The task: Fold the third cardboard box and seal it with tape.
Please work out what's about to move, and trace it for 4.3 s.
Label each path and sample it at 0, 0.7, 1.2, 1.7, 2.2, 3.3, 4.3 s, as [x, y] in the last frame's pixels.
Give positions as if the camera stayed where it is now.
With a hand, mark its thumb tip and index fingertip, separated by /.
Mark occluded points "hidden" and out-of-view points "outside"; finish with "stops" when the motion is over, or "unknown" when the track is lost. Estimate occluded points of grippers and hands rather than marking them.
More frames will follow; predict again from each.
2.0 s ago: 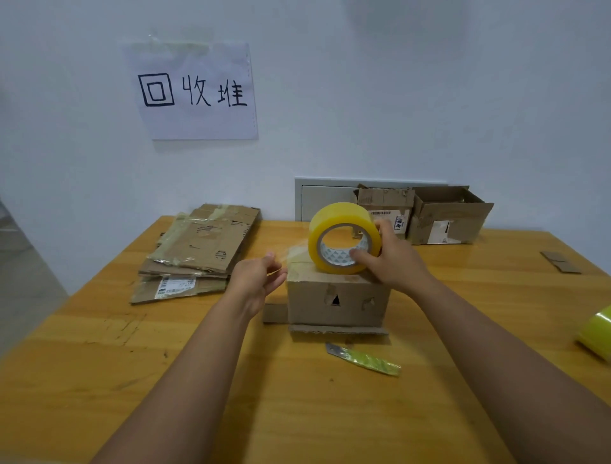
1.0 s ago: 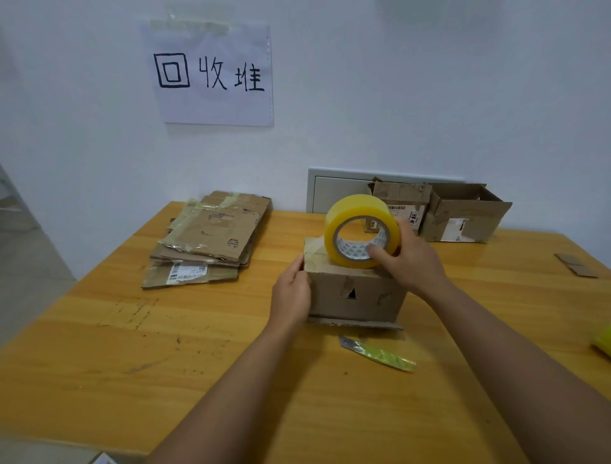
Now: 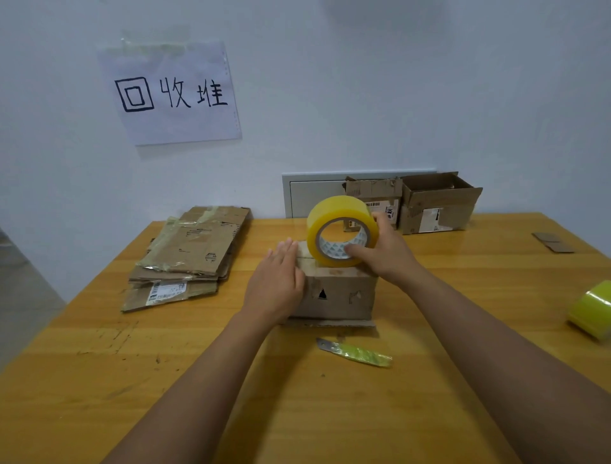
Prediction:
small brown cardboard box: [329, 285] [330, 286] [330, 284] [328, 283] [319, 281] [321, 277] [315, 280]
amber-yellow roll of clear packing tape: [342, 232] [356, 231] [369, 231] [365, 231] [369, 230] [409, 251] [464, 280]
left hand: [299, 263]/[295, 240] [310, 264]/[308, 237] [326, 264]/[317, 241] [331, 268]/[320, 243] [359, 277]/[335, 243] [378, 279]/[368, 244] [370, 275]/[363, 248]
right hand: [345, 246]/[361, 221] [357, 245]/[376, 216] [380, 234]/[387, 220] [371, 244]/[384, 224] [367, 247]/[379, 232] [405, 266]/[410, 258] [462, 288]/[484, 278]

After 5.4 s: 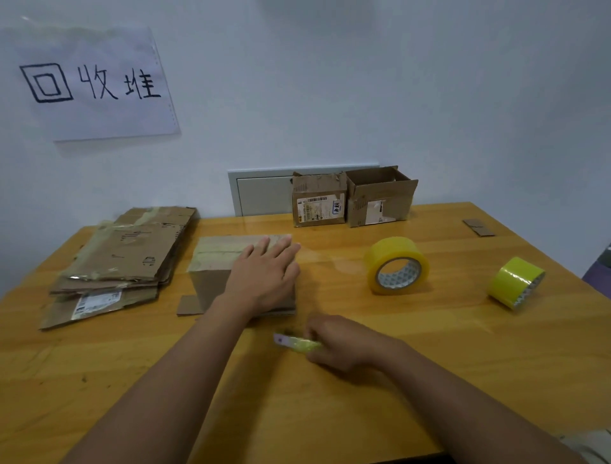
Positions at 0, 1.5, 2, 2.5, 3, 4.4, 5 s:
blade with yellow tape-wrapped handle: [305, 345] [332, 273] [332, 276] [333, 277] [347, 292] [345, 345] [345, 345]
left hand: [296, 259]/[299, 239] [297, 261]/[299, 248] [298, 261]/[300, 249] [297, 261]/[300, 249] [296, 260]/[299, 249] [302, 257]/[297, 249] [308, 257]/[298, 256]
right hand: [310, 356]/[312, 345] [326, 270]/[319, 258] [325, 275]/[316, 262] [327, 275]/[314, 262] [341, 294]/[335, 281] [316, 256]/[317, 258] [311, 263]/[318, 262]

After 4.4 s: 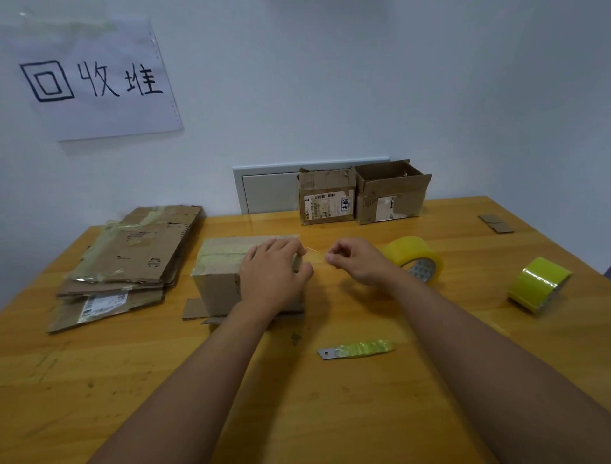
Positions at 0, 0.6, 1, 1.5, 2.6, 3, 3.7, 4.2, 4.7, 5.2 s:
small brown cardboard box: [247, 277] [246, 276] [246, 275] [247, 274] [239, 277] [238, 276] [250, 265] [255, 260] stops
left hand: [310, 259]/[305, 251] [316, 260]/[306, 258] [308, 259]/[305, 257] [301, 266]/[304, 256] [302, 259]/[299, 249] [298, 261]/[284, 242] [262, 279]/[272, 254] [256, 272]/[261, 248] [257, 277]/[260, 250] [263, 268]/[264, 256]
right hand: [325, 257]/[326, 259] [319, 265]/[327, 264] [321, 270]/[330, 263] [334, 260]/[337, 267] [311, 308]/[330, 302] [307, 307]/[327, 268] [277, 266]/[281, 253] [268, 269]/[281, 257] [267, 266]/[280, 256] [319, 256]/[316, 226]

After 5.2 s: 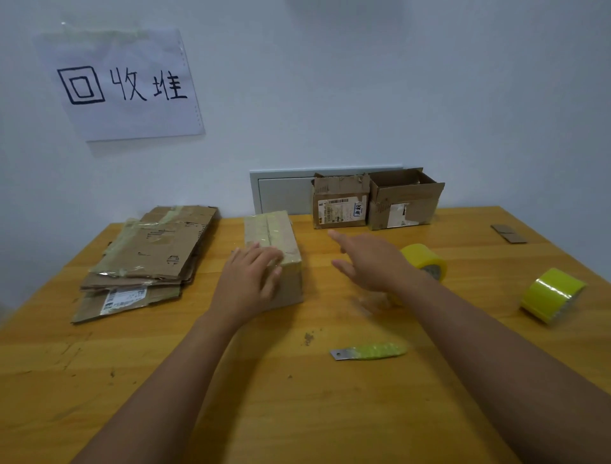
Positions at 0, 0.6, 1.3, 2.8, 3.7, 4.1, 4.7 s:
amber-yellow roll of clear packing tape: [420, 268] [399, 282] [391, 286] [387, 263] [338, 241] [335, 252] [327, 264]
left hand: [279, 269]/[280, 258] [283, 265]/[282, 256] [287, 266]/[285, 253] [306, 271]/[308, 273] [255, 240]/[257, 243] [248, 242]/[245, 247] [246, 251]/[239, 248]
right hand: [333, 259]/[331, 230] [358, 271]/[367, 259] [348, 269]/[363, 260] [361, 254]/[373, 243] [328, 225]/[337, 214] [313, 235]/[323, 228] [307, 246]/[313, 242]

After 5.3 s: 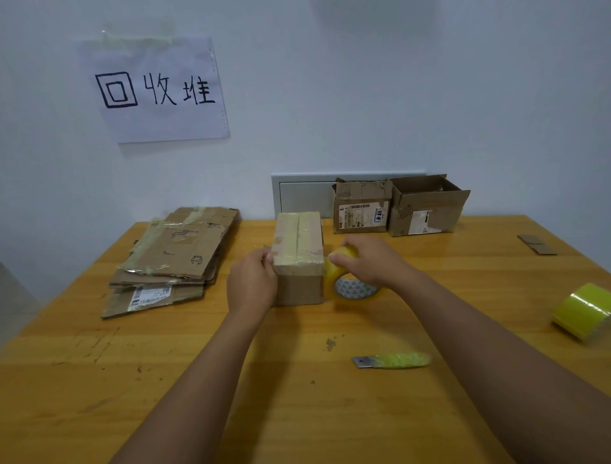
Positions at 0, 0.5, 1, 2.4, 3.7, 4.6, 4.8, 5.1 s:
amber-yellow roll of clear packing tape: [352, 274] [350, 273] [410, 284] [423, 281] stops
blade with yellow tape-wrapped handle: [391, 361] [391, 361] [391, 361] [358, 256] [357, 281] [363, 314] [356, 360] [365, 362]
left hand: [267, 250]/[269, 253] [318, 287]/[318, 254] [316, 280]/[320, 249] [314, 283]/[319, 254] [310, 276]/[315, 254] [315, 272]/[315, 255] stops
right hand: [328, 254]/[337, 255] [346, 275]/[345, 240] [423, 283]/[408, 255] [359, 258]/[363, 259] [357, 283]/[345, 270] [365, 312]/[348, 301] [362, 360]/[351, 350] [352, 284]/[345, 283]

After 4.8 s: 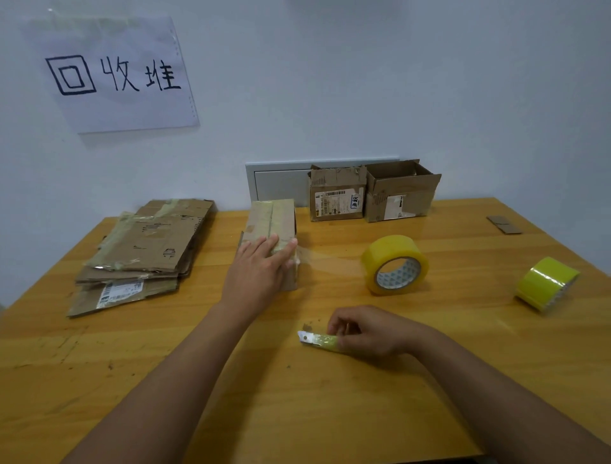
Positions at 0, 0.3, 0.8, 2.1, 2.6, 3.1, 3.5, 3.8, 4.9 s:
left hand: [289, 258]/[290, 241] [289, 259]/[289, 243] [286, 261]/[288, 244] [285, 257]/[289, 236] [289, 259]/[289, 235] [285, 269]/[285, 236] [283, 265]/[280, 237] [282, 264]/[280, 235] [264, 268]/[274, 238]
right hand: [336, 342]/[326, 333] [324, 268]/[317, 268] [318, 245]/[314, 258] [318, 298]/[322, 301] [315, 275]/[313, 261] [291, 255]/[293, 263] [294, 258]/[291, 265] [292, 259]/[288, 267] [285, 257]/[285, 250]

